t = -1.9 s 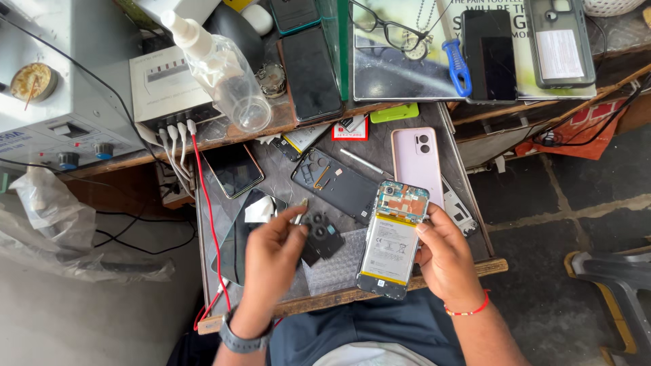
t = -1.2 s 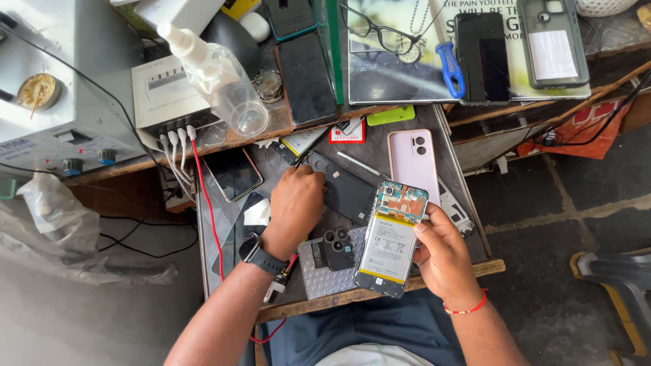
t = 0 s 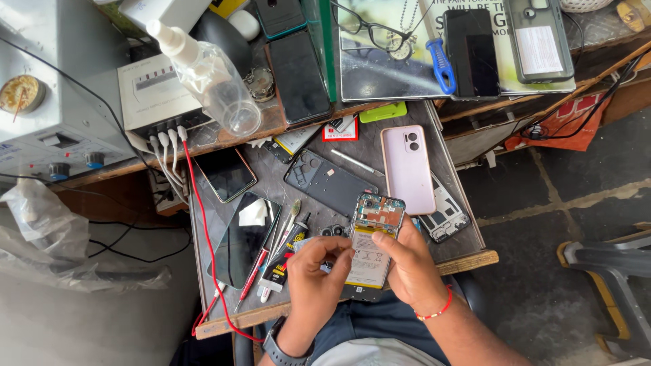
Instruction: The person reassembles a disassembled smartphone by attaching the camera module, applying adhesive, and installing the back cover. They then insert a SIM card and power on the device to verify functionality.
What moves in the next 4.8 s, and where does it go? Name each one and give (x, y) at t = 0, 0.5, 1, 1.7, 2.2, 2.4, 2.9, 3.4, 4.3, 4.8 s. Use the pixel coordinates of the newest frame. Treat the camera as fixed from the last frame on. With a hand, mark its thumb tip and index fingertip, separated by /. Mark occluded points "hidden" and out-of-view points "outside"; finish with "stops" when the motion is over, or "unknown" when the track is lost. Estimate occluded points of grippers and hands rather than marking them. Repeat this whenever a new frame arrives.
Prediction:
opened smartphone with exposed battery: (372, 246) (372, 247) (377, 250) (378, 248) (382, 248) (385, 248) (390, 243) (397, 244) (368, 248) (342, 241)
black camera module cover: (334, 233) (334, 233) (334, 233) (334, 233) (334, 233) (334, 233) (333, 244) (343, 241) (367, 230) (339, 205)
small orange flex cable: hidden hidden hidden hidden hidden hidden (375, 242) (378, 235) (344, 240) (324, 243)
left hand: (350, 253)/(346, 244) (351, 260)/(348, 252) (355, 266)/(351, 258) (359, 273)/(357, 261) (367, 282)/(362, 265) (374, 288)/(368, 269) (333, 267)/(317, 224) (357, 274)/(329, 215) (380, 254)/(342, 209) (314, 192)/(321, 191)
right hand: (376, 236)/(371, 212) (367, 241)/(369, 223) (367, 245)/(369, 231) (366, 250)/(364, 240) (371, 255)/(368, 242) (375, 255)/(374, 241) (408, 231)/(398, 205) (424, 228)/(402, 207) (393, 245)/(358, 273) (362, 197)/(338, 198)

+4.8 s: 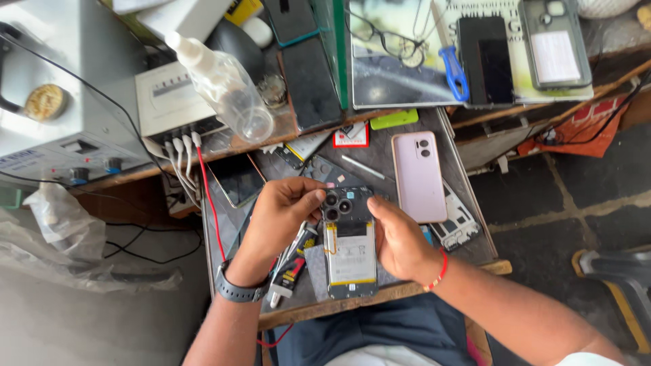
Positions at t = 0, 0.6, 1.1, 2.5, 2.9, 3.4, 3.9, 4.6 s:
opened smartphone with exposed battery: (350, 242) (351, 241) (346, 231) (340, 240) (339, 241) (344, 228) (352, 223) (350, 222)
black camera module cover: (348, 206) (346, 208) (342, 202) (331, 206) (330, 206) (337, 194) (352, 188) (347, 192)
small orange flex cable: (332, 244) (335, 245) (330, 235) hidden hidden (328, 232) (335, 221) (331, 223)
left hand: (323, 193)/(331, 192) (324, 200)/(331, 196) (320, 200)/(328, 195) (346, 206)/(337, 200) (342, 206)/(335, 200) (330, 198)/(320, 167) (324, 211)/(328, 173) (331, 212)/(331, 172)
right hand: (371, 199)/(346, 199) (372, 197)/(349, 202) (370, 194)/(347, 199) (345, 218)/(335, 220) (343, 221)/(340, 225) (359, 200)/(340, 198) (384, 188)/(359, 191) (370, 197)/(353, 202)

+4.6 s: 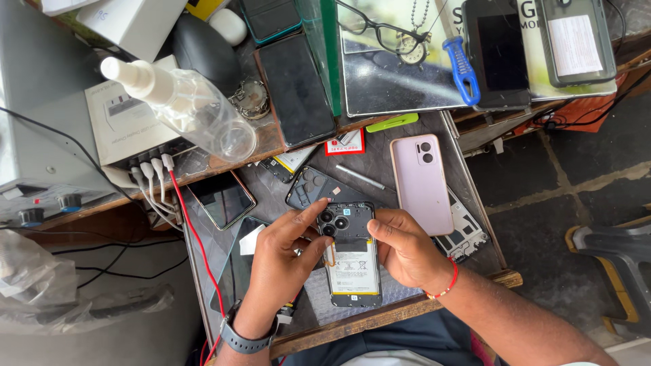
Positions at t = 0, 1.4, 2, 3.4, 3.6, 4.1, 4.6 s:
opened smartphone with exposed battery: (352, 254) (349, 259) (340, 258) (416, 201) (424, 214) (411, 247) (407, 267)
black camera module cover: (347, 222) (320, 228) (322, 231) (413, 157) (426, 167) (405, 201) (402, 223)
small orange flex cable: (331, 256) hidden hidden (396, 205) (405, 214) (391, 245) (389, 263)
red precision screwdriver: hidden hidden hidden hidden hidden (264, 304) (261, 264)
left hand: (329, 243)/(327, 200) (339, 232)/(332, 217) (333, 233)/(334, 222) (282, 243)/(280, 236) (264, 288)/(265, 284) (263, 309)/(257, 309) (276, 272)/(259, 246)
right hand: (373, 222)/(353, 227) (338, 234)/(350, 243) (336, 242)/(329, 229) (432, 170)/(428, 161) (442, 183)/(436, 175) (418, 213)/(409, 200) (414, 238)/(402, 228)

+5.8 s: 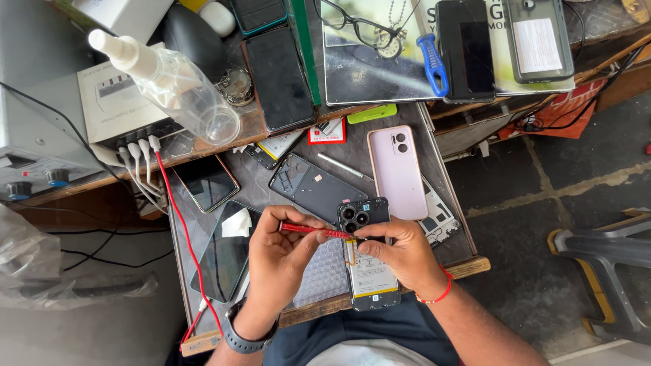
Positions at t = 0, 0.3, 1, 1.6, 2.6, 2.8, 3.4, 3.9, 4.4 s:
red precision screwdriver: (317, 231) (322, 241) (327, 250) (330, 248) (326, 225) (335, 219) hidden hidden (338, 217)
left hand: (320, 235)/(301, 220) (326, 245)/(309, 234) (337, 253)/(318, 245) (341, 252)/(324, 242) (333, 228)/(321, 224) (336, 230)/(331, 214) (340, 226)/(346, 198) (333, 235)/(356, 200) (336, 227)/(334, 201)
right hand: (360, 250)/(357, 237) (360, 245)/(358, 237) (356, 247)/(354, 237) (356, 249)/(354, 240) (355, 251)/(350, 239) (355, 251)/(349, 239) (366, 235)/(371, 190) (368, 234)/(368, 196) (371, 231)/(372, 191)

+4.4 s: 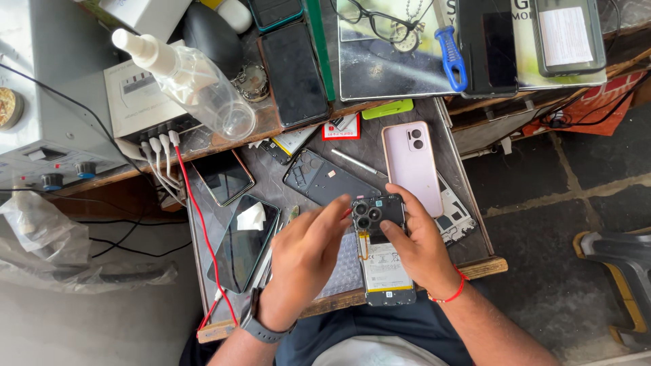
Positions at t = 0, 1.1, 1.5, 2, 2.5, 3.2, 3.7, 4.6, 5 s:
red precision screwdriver: (348, 212) (359, 226) (363, 232) (361, 230) (360, 238) (319, 210) (295, 193) (325, 228) (330, 235)
left hand: (346, 222)/(344, 196) (354, 249)/(360, 223) (359, 255)/(375, 230) (361, 253)/(380, 224) (360, 257)/(389, 226) (355, 242)/(360, 222) (295, 193)/(285, 172) (331, 231)/(311, 201) (337, 239)/(319, 211)
right hand: (382, 226)/(384, 186) (378, 226)/(382, 186) (378, 227)/(382, 185) (379, 223)/(382, 185) (379, 226)/(384, 187) (381, 226)/(385, 185) (383, 228)/(376, 214) (369, 242)/(365, 225) (369, 239)/(367, 230)

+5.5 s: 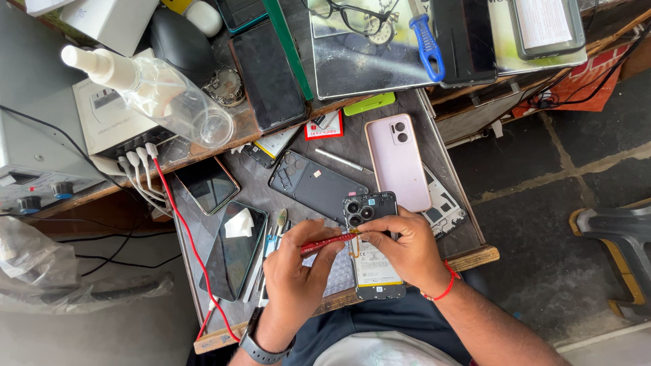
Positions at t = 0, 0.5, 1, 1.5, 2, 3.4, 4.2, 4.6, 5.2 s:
opened smartphone with exposed battery: (374, 248) (374, 249) (373, 254) (376, 256) (376, 256) (375, 269) (375, 276) (378, 273) (370, 257)
black camera module cover: (370, 208) (370, 209) (365, 211) (360, 209) (360, 209) hidden hidden hidden (362, 221)
small orange flex cable: (356, 250) (355, 250) (352, 254) hidden hidden hidden hidden hidden (351, 264)
red precision screwdriver: (328, 242) (331, 237) (343, 231) (372, 209) (372, 210) hidden hidden hidden (321, 265)
left hand: (337, 242)/(316, 223) (343, 238)/(325, 219) (349, 234)/(336, 219) (370, 227)/(371, 211) (368, 229)/(371, 213) (374, 229)/(402, 191) (372, 229)/(413, 189) (366, 229)/(391, 181) (331, 267)/(303, 240)
right hand: (364, 237)/(361, 229) (364, 238)/(361, 230) (357, 242)/(357, 236) (355, 243)/(359, 240) (356, 243)/(358, 239) (356, 242)/(357, 234) (355, 251)/(359, 247) (354, 256)/(361, 248) (356, 258)/(361, 248)

